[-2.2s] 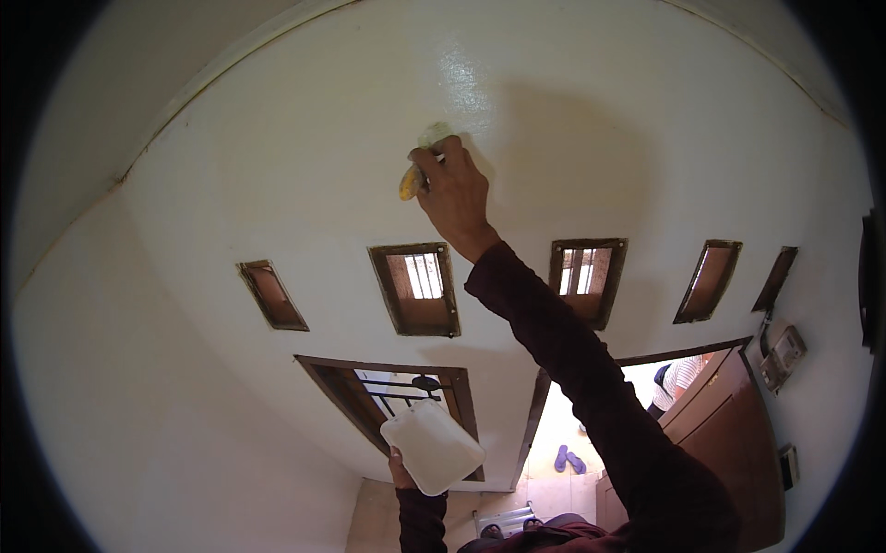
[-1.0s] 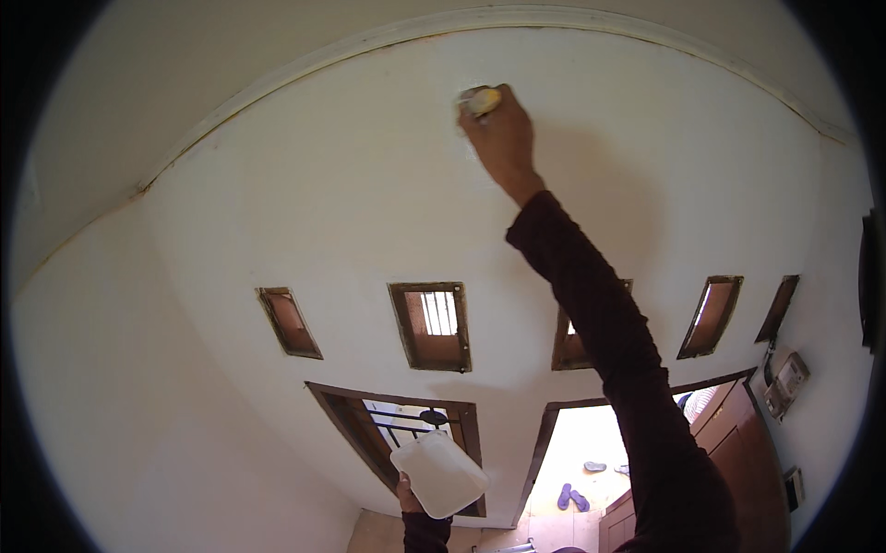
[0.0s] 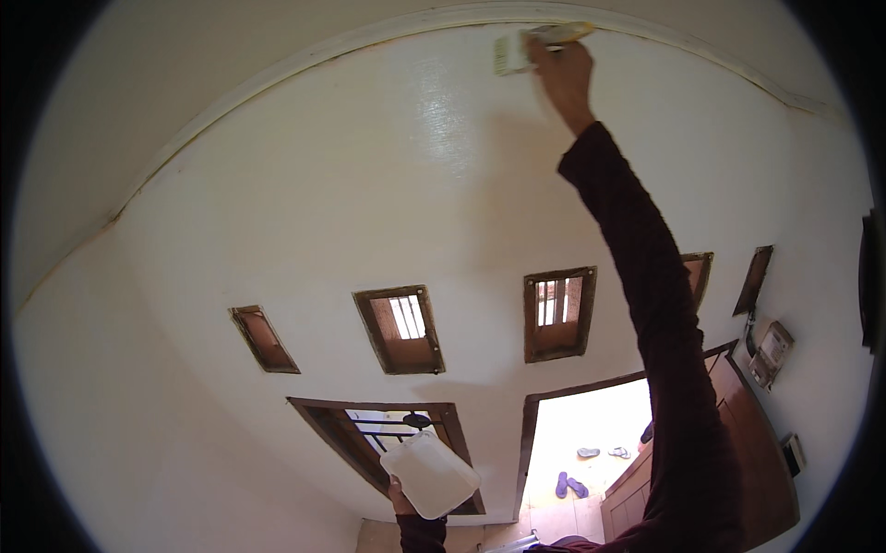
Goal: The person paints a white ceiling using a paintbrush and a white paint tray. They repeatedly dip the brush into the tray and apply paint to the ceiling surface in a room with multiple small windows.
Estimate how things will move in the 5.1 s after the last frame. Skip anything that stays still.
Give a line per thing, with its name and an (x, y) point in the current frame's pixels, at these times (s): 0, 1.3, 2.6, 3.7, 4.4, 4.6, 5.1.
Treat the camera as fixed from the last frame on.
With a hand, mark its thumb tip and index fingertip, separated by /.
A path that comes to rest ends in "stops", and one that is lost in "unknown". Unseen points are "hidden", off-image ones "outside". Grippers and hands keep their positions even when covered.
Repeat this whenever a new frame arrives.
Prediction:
paintbrush with yellow handle: (537, 44) (539, 194) (412, 257) (394, 251) (453, 255) (412, 261) (556, 198)
right hand: (527, 40)/(541, 44) (529, 202)/(531, 189) (406, 277)/(399, 259) (395, 265)/(389, 252) (448, 268)/(443, 253) (411, 274)/(407, 260) (547, 198)/(549, 185)

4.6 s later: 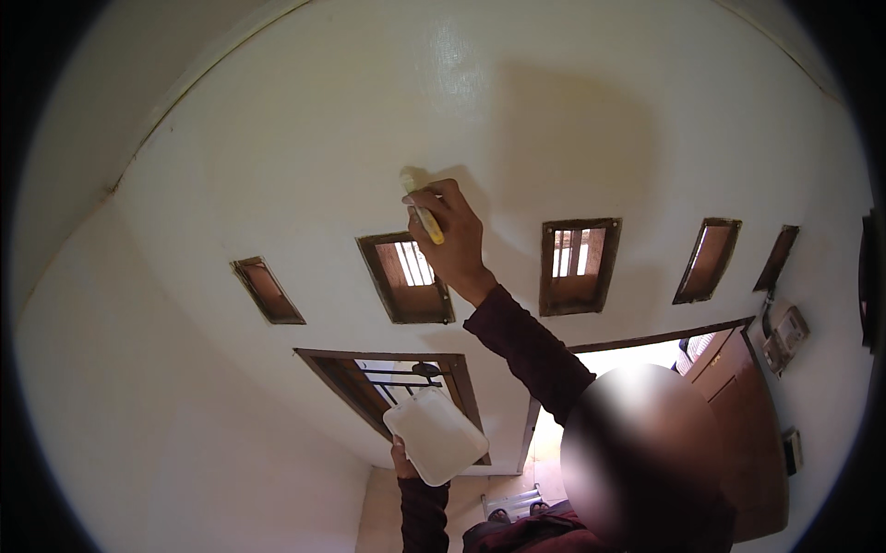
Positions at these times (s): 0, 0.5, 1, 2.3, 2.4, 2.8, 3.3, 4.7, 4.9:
paintbrush with yellow handle: (419, 203) (581, 139) (514, 281) (606, 407) (609, 407) (613, 405) (594, 409) (513, 387) (513, 390)
white plastic paint tray: (436, 435) (438, 431) (455, 428) (534, 438) (540, 436) (546, 432) (532, 433) (494, 430) (485, 430)
left hand: (391, 434)/(413, 414) (401, 434)/(416, 407) (414, 430)/(431, 403) (505, 425)/(526, 410) (508, 424)/(529, 408) (510, 421)/(534, 404) (498, 419)/(516, 406) (453, 431)/(477, 404) (443, 431)/(465, 405)
right hand: (418, 217)/(413, 202) (570, 138)/(573, 124) (518, 281)/(518, 267) (620, 403)/(615, 398) (622, 404)/(617, 397) (622, 401)/(618, 391) (605, 405)/(600, 395) (511, 385)/(513, 382) (522, 374)/(517, 371)

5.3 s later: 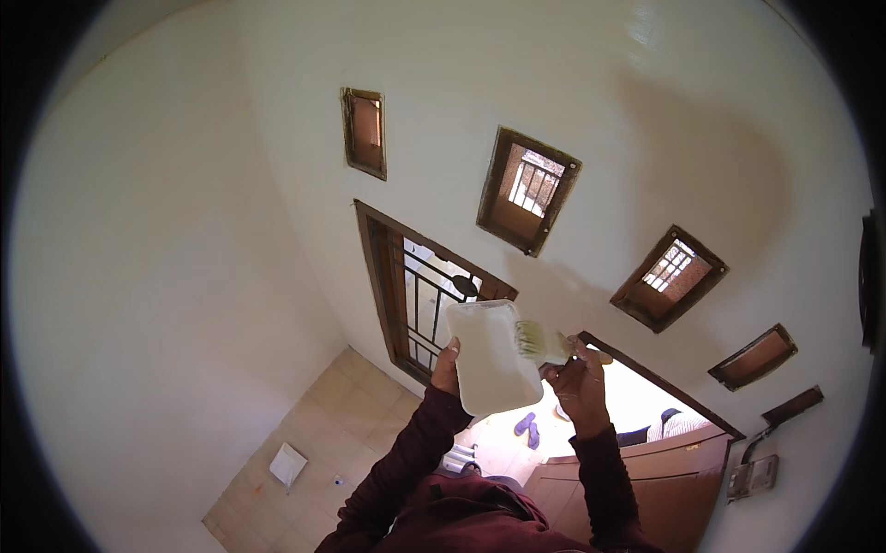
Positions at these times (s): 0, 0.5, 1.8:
paintbrush with yellow handle: (559, 348) (584, 177) (556, 135)
white plastic paint tray: (494, 358) (462, 360) (449, 364)
left hand: (458, 343)/(484, 323) (423, 351)/(449, 322) (409, 359)/(435, 335)
right hand: (583, 343)/(570, 336) (582, 188)/(585, 170) (550, 147)/(551, 126)

